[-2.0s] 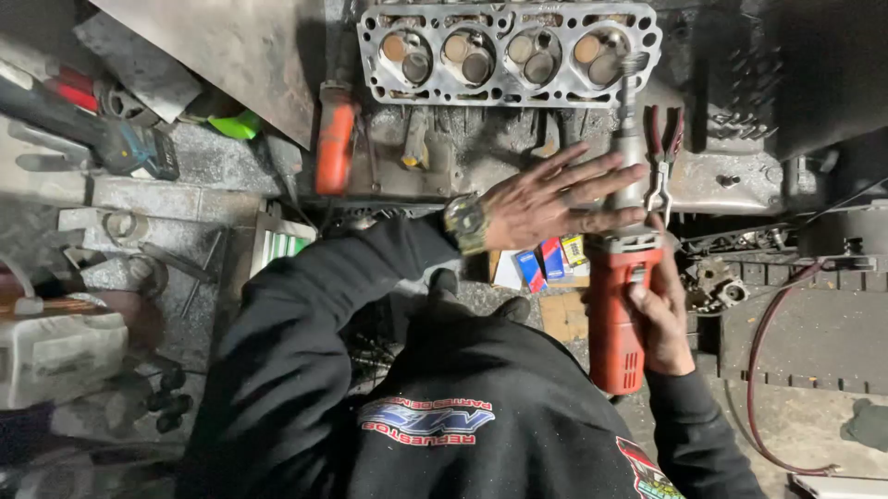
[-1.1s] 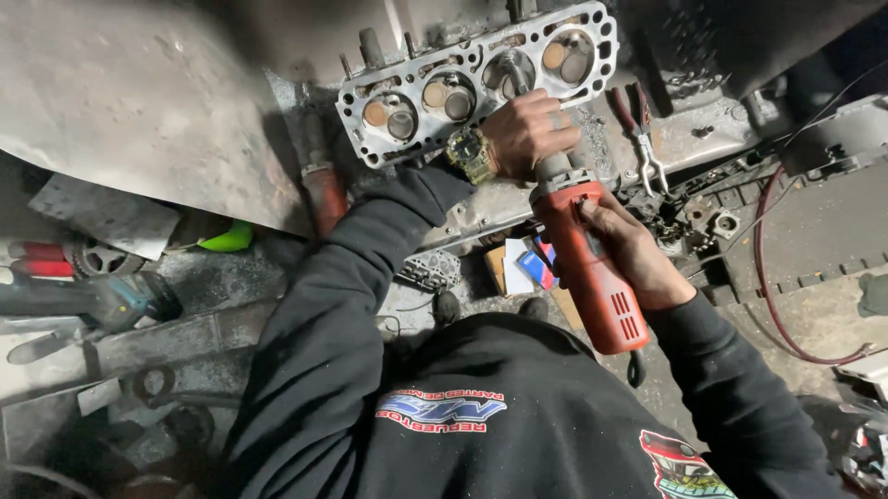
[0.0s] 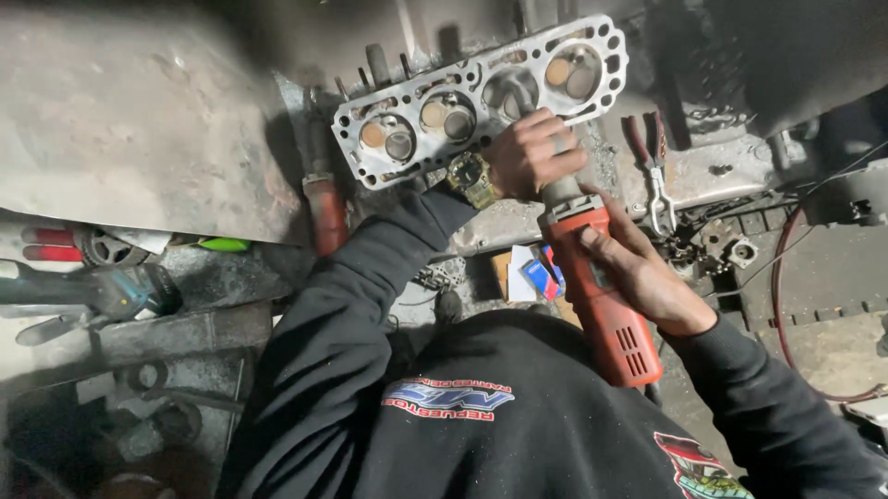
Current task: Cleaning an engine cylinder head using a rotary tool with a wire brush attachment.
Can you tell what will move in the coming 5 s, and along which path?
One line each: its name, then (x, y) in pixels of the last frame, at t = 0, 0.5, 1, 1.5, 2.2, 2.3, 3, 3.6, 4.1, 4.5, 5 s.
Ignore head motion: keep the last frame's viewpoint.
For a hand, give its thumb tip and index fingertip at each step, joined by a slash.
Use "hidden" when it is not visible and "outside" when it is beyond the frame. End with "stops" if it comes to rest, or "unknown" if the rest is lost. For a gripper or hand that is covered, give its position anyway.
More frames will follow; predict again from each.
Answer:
orange die grinder with wire brush: (577, 229) (591, 219) (600, 212) (597, 216) (590, 219) (588, 221) (575, 218) (580, 233) (630, 224) (636, 223) (644, 227)
left hand: (568, 170)/(572, 157) (584, 150)/(577, 142) (581, 140)/(584, 134) (576, 139)/(577, 137) (579, 148)/(578, 146) (580, 146)/(579, 145) (565, 146)/(564, 145) (576, 158)/(581, 154) (626, 163)/(634, 156) (632, 151)/(628, 152) (636, 156)/(634, 154)
right hand: (587, 235)/(581, 190) (602, 216)/(596, 173) (607, 215)/(604, 166) (605, 221)/(589, 173) (607, 220)/(593, 176) (601, 225)/(590, 179) (590, 223)/(577, 178) (596, 246)/(589, 189) (651, 231)/(643, 198) (662, 227)/(645, 190) (670, 230)/(649, 188)

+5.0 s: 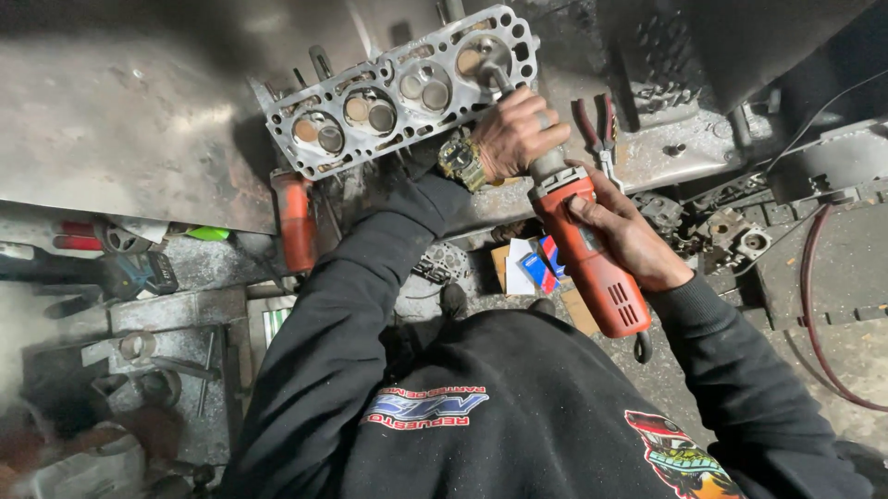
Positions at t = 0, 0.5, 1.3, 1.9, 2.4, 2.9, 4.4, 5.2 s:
orange die grinder with wire brush: (568, 202) (559, 200) (498, 212) (479, 215) (495, 207) (534, 180) (471, 206) (415, 129)
left hand: (557, 134)/(556, 132) (556, 137)/(561, 131) (486, 155)/(489, 153) (470, 151)/(470, 150) (492, 147)/(491, 147) (524, 125)/(527, 114) (478, 145)/(477, 142) (464, 125)/(446, 90)
right hand: (578, 202)/(569, 163) (571, 213)/(558, 182) (503, 221)/(511, 185) (475, 217)/(477, 179) (494, 207)/(495, 174) (533, 179)/(522, 162) (458, 206)/(463, 174) (359, 172)/(377, 170)

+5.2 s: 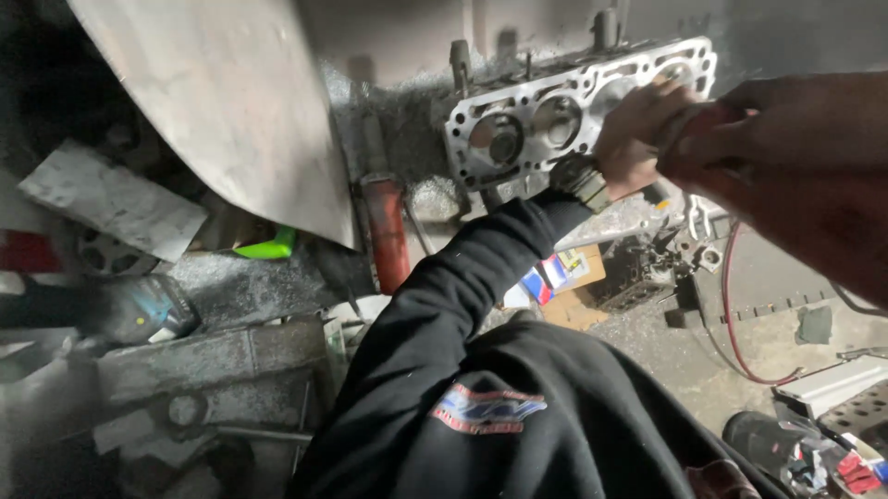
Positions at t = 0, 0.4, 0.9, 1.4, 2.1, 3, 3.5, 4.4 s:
orange die grinder with wire brush: (701, 146) (696, 151) (719, 173) (654, 273) (662, 233) (679, 204) (658, 225) (625, 223)
left hand: (710, 145)/(705, 105) (708, 146)/(699, 116) (712, 151)/(716, 131) (632, 220)/(652, 213) (633, 176)/(630, 172) (651, 157)/(639, 144) (623, 174)/(630, 166) (599, 169)/(598, 158)
right hand: (680, 191)/(676, 188) (693, 209)/(675, 191) (729, 199)/(719, 158) (681, 289)/(663, 233) (687, 244)/(666, 190) (722, 215)/(684, 164) (694, 233)/(658, 190) (651, 238)/(634, 179)

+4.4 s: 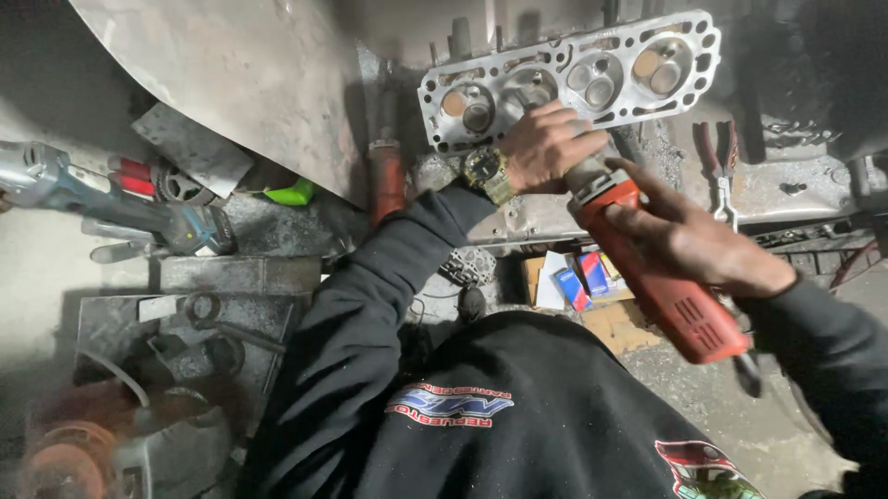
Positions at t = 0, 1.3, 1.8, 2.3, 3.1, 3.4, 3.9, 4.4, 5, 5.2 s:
orange die grinder with wire brush: (610, 205) (605, 113) (627, 117) (641, 141) (618, 209) (617, 195) (642, 194) (628, 184) (630, 198) (602, 187)
left hand: (599, 151)/(599, 140) (608, 109)/(584, 73) (625, 115)/(601, 81) (638, 130)/(620, 86) (597, 139)/(605, 128) (607, 138)/(613, 122) (612, 135)/(614, 124) (578, 125)/(587, 117) (580, 142)/(587, 132) (552, 129)/(558, 123)

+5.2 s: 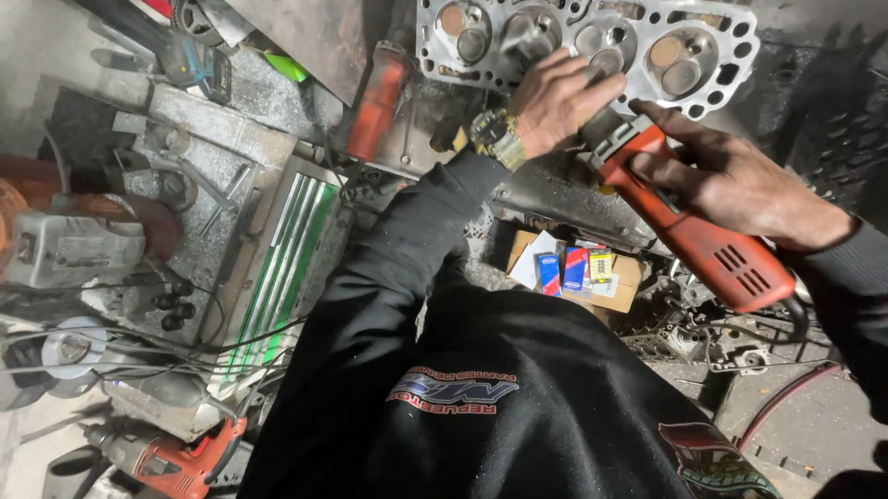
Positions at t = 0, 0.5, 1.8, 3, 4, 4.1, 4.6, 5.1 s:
orange die grinder with wire brush: (634, 155) (573, 134) (584, 140) (543, 142) (624, 244) (583, 236) (399, 259) (339, 266)
small steel combination wrench: (409, 132) (409, 132) (409, 132) (409, 132) (409, 132) (409, 132) (409, 132) (434, 141)
left hand: (607, 82)/(616, 76) (553, 73)/(566, 60) (572, 66)/(591, 58) (536, 79)/(543, 69) (495, 257)/(512, 249) (485, 203)/(500, 191) (379, 194)/(406, 196) (313, 220)/(340, 220)
right hand: (654, 170)/(648, 113) (585, 153)/(588, 95) (592, 145)/(608, 89) (550, 159)/(564, 92) (586, 285)/(665, 230) (549, 275)/(621, 218) (436, 201)/(442, 206) (430, 128)/(448, 130)

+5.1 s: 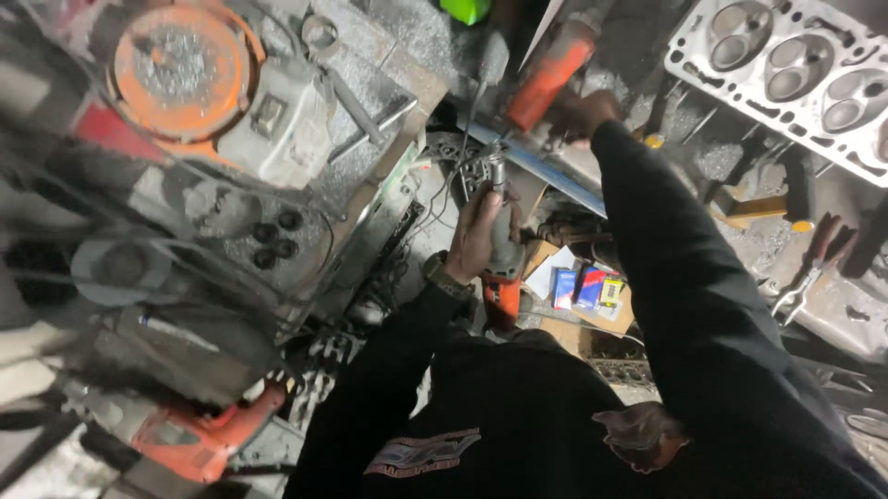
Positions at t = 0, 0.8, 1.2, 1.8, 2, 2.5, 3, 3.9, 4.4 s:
orange die grinder with wire brush: (502, 249) (466, 233) (469, 231) (565, 249) (608, 305) (660, 346) (674, 347) (655, 324) (654, 330)
small steel combination wrench: (569, 128) outside (654, 42) (697, 253) (694, 289) (732, 317) (722, 304) (757, 356) (763, 329)
steel open-end wrench: hidden hidden hidden (689, 226) (692, 338) (732, 357) (734, 322) (722, 383) (773, 351)
left hand: (492, 193)/(514, 199) (462, 183)/(477, 197) (467, 177)/(482, 195) (632, 184)/(656, 208) (694, 241)/(722, 264) (753, 299)/(771, 314) (766, 302)/(776, 306) (761, 315)/(747, 311) (757, 324)/(745, 313)
right hand: (561, 111)/(578, 118) outside unknown

